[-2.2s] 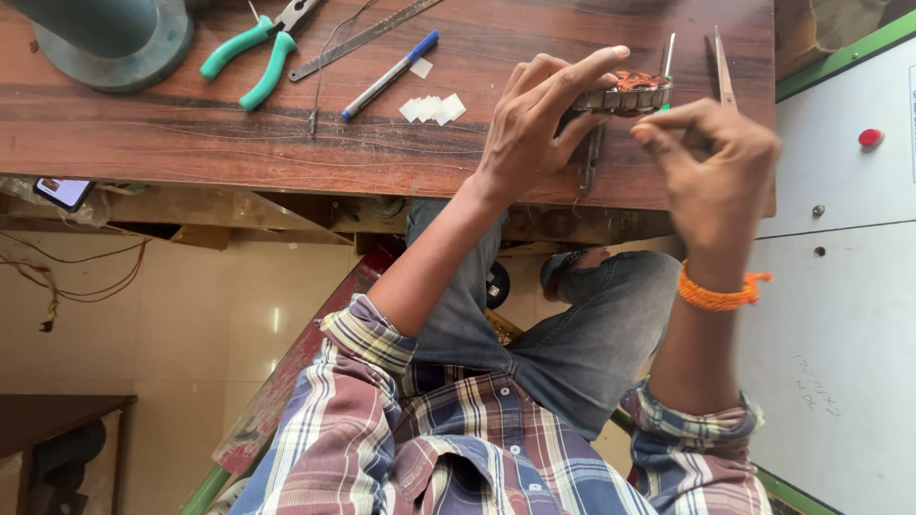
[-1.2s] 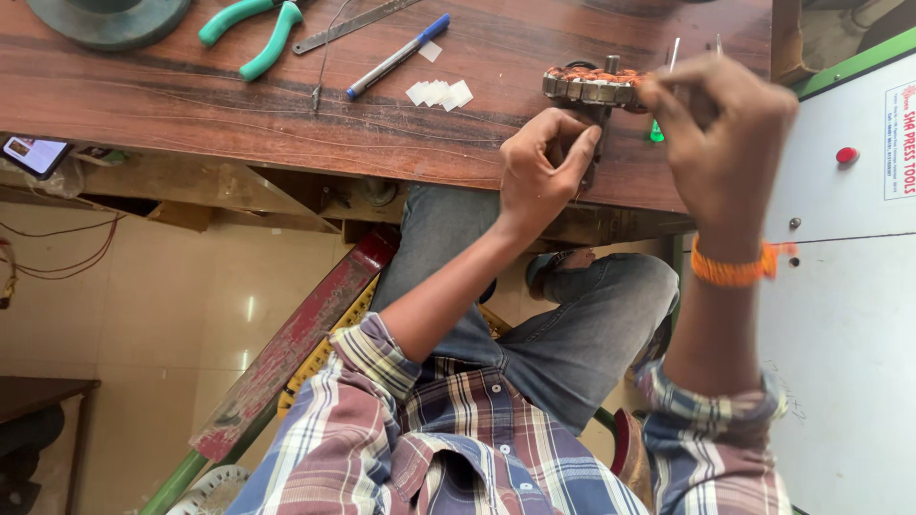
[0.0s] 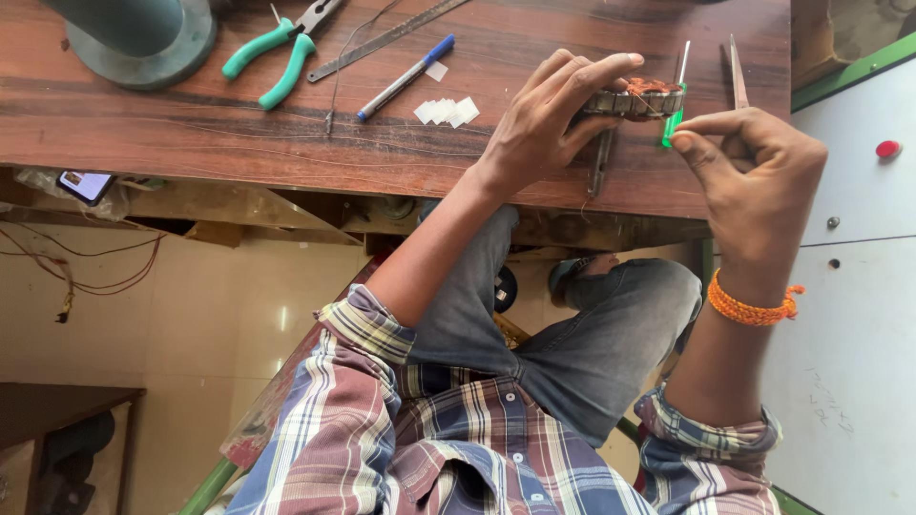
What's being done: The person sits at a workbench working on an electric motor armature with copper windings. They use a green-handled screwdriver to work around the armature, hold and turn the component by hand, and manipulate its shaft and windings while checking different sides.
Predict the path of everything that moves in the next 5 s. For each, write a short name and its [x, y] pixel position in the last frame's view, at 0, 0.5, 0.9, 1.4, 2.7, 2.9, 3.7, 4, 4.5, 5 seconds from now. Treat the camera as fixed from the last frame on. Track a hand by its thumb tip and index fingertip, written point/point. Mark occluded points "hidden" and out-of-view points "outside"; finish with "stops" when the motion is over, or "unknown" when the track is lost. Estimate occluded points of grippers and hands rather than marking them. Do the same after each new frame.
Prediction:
left hand: [619, 125]/[637, 50] [612, 157]/[622, 138] [603, 144]/[588, 147] [614, 127]/[610, 134] [610, 142]/[637, 115] [610, 159]/[622, 140] [620, 114]/[621, 123] [626, 120]/[622, 134] [632, 137]/[649, 67] [610, 122]/[658, 72]
right hand: [677, 135]/[688, 132] [626, 175]/[629, 168] [663, 136]/[677, 139] [651, 53]/[652, 51] [620, 164]/[626, 166] [631, 175]/[640, 177] [652, 63]/[652, 60] [688, 53]/[695, 52] [679, 127]/[692, 131] [631, 145]/[627, 144]

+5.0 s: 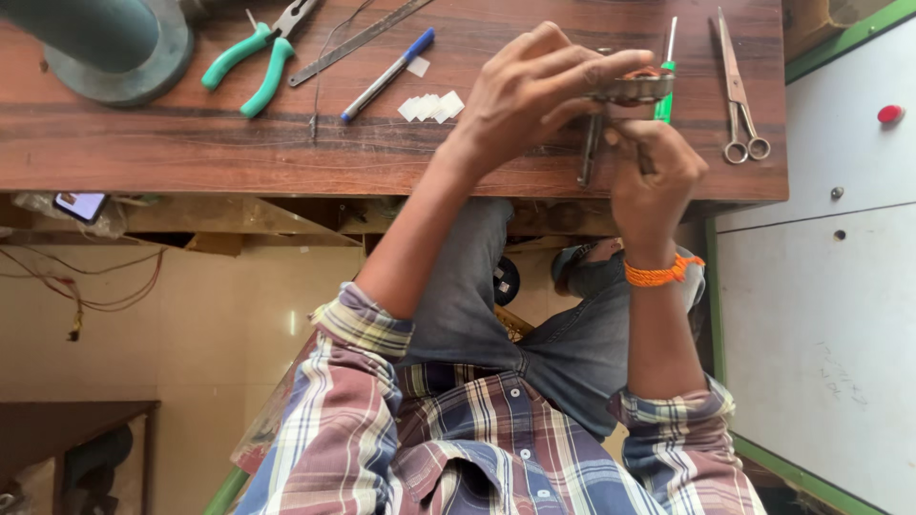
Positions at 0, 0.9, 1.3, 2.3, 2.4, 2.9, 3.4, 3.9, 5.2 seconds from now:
copper-wound motor armature: [613, 89] [575, 100] [582, 93] [587, 103] [589, 103] [602, 87] stops
left hand: [600, 105]/[645, 51] [601, 89]/[595, 84] [586, 72]/[599, 49] [577, 140]/[592, 80] [580, 136]/[594, 89] [671, 324]/[687, 314] [686, 398]/[702, 383] [557, 240]/[585, 223] [573, 215]/[586, 193]
right hand: [623, 128]/[619, 127] [562, 140]/[570, 135] [561, 141]/[568, 140] [567, 159]/[577, 151] [568, 158]/[578, 150] [593, 139]/[603, 144] [595, 133]/[605, 137] [585, 157]/[594, 159] [719, 193]/[690, 202]

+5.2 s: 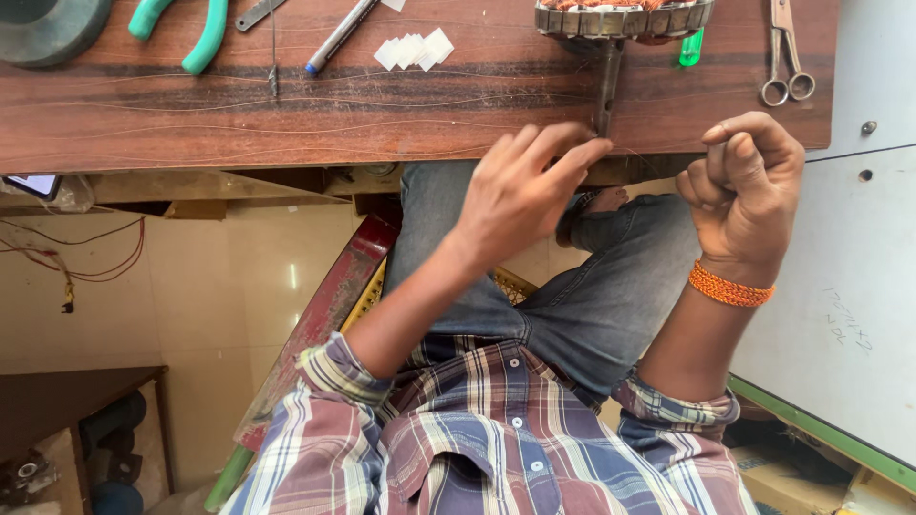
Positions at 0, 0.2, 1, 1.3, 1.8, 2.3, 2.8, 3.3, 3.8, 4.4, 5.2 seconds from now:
copper-wound motor armature: [623, 17] [623, 17] [623, 17] [623, 17] [623, 17] [629, 18] [624, 16] outside outside outside outside
green-handled screwdriver: [693, 40] [693, 40] [693, 40] [693, 40] [693, 40] [693, 40] [693, 40] [693, 40] [693, 40] [693, 40] [657, 40]
left hand: [580, 170]/[595, 146] [551, 211]/[545, 190] [597, 259]/[605, 240] [578, 266]/[588, 247] [575, 73]/[633, 9] [586, 59]/outside [611, 40]/outside outside outside outside outside
right hand: [747, 140]/[712, 150] [756, 143]/[718, 155] [734, 119]/[708, 130] [693, 136]/[671, 147] [729, 131]/[729, 124] [700, 97]/[699, 92] [653, 69]/[649, 78] outside outside [615, 60]/[619, 77] outside

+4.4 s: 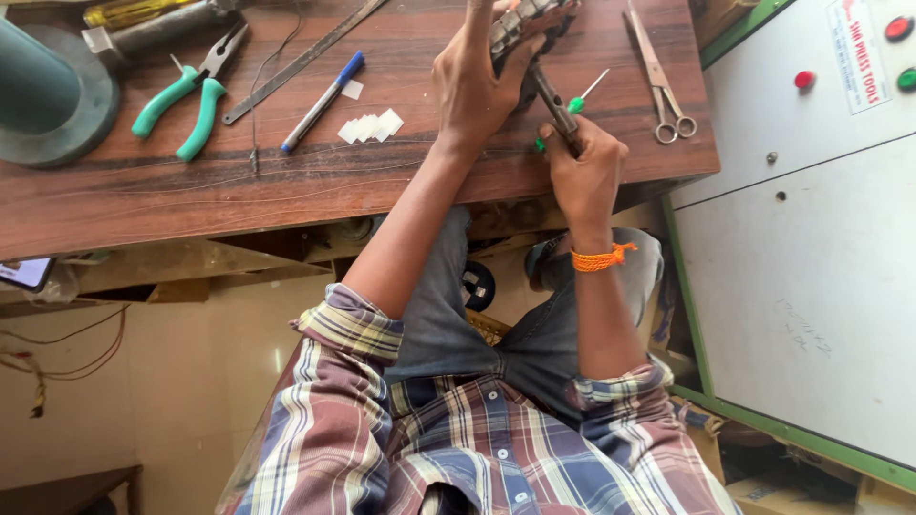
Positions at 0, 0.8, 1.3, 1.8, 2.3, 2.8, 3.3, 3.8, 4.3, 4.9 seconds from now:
copper-wound motor armature: [527, 29] [548, 61] [543, 63] [537, 72] [526, 69] [522, 80] [523, 76] [527, 83] [515, 73] [520, 68]
green-handled screwdriver: [572, 109] [572, 102] [622, 81] [610, 74] stops
left hand: [553, 17]/outside [569, 59]/outside [552, 74]/[550, 2] [525, 94]/outside [516, 80]/[538, 16] [521, 84]/[565, 21] [516, 80]/[566, 8] [522, 93]/[570, 26] [500, 133]/[520, 118] [516, 95]/[515, 103]
right hand: [545, 123]/[552, 136] [580, 71]/[582, 65] [625, 89]/[640, 87] [529, 121]/[544, 101] [533, 138]/[536, 127] [558, 135]/[555, 141] [552, 124]/[545, 128] [539, 119]/[531, 134] [557, 152]/[557, 160] [543, 22]/[535, 25]

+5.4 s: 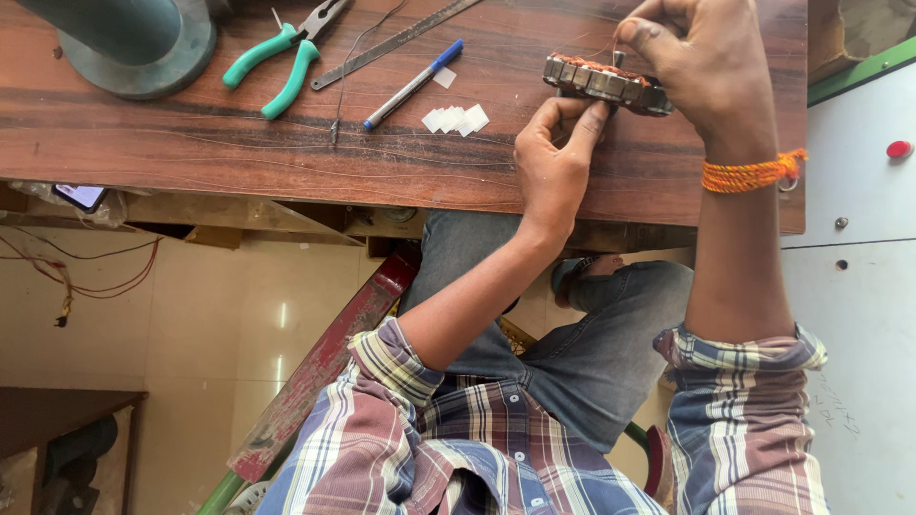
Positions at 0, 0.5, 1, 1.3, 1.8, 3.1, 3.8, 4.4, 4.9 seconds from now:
copper-wound motor armature: [607, 84] [622, 95] [616, 96] [614, 95] [614, 96] [605, 87] [623, 94] [616, 93] [608, 86]
left hand: [598, 106]/[600, 115] [634, 115]/[664, 18] [614, 114]/[623, 72] [613, 114]/[625, 70] [613, 116]/[621, 69] [598, 114]/[594, 121] [624, 121]/[659, 50] [611, 123]/[651, 84] [618, 145]/[603, 138]
right hand: [630, 32]/[624, 31] [694, 42]/[695, 44] [647, 154]/[651, 156] [644, 137]/[648, 140] [629, 166]/[631, 166] [642, 42]/[634, 38] [729, 86]/[744, 102] [634, 155]/[643, 166] [660, 166]/[678, 162]

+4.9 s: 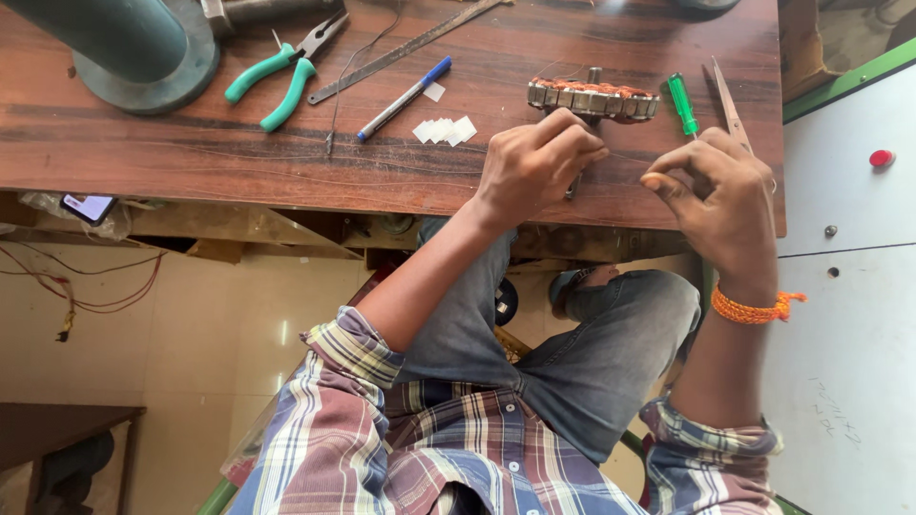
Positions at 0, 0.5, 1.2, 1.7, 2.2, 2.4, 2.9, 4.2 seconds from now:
left hand: [604, 154]/[589, 148] [588, 123]/[582, 129] [604, 136]/[622, 68] [592, 141]/[620, 129] [593, 147]/[600, 140] [592, 143]/[580, 142] [592, 131]/[584, 138] [589, 134]/[627, 111]
right hand: [645, 174]/[662, 171] [621, 48]/[630, 55] [657, 137]/[664, 142] [613, 157]/[610, 154] [663, 171]/[664, 167] [661, 127]/[665, 133] [622, 61]/[624, 63] [613, 158]/[609, 152]

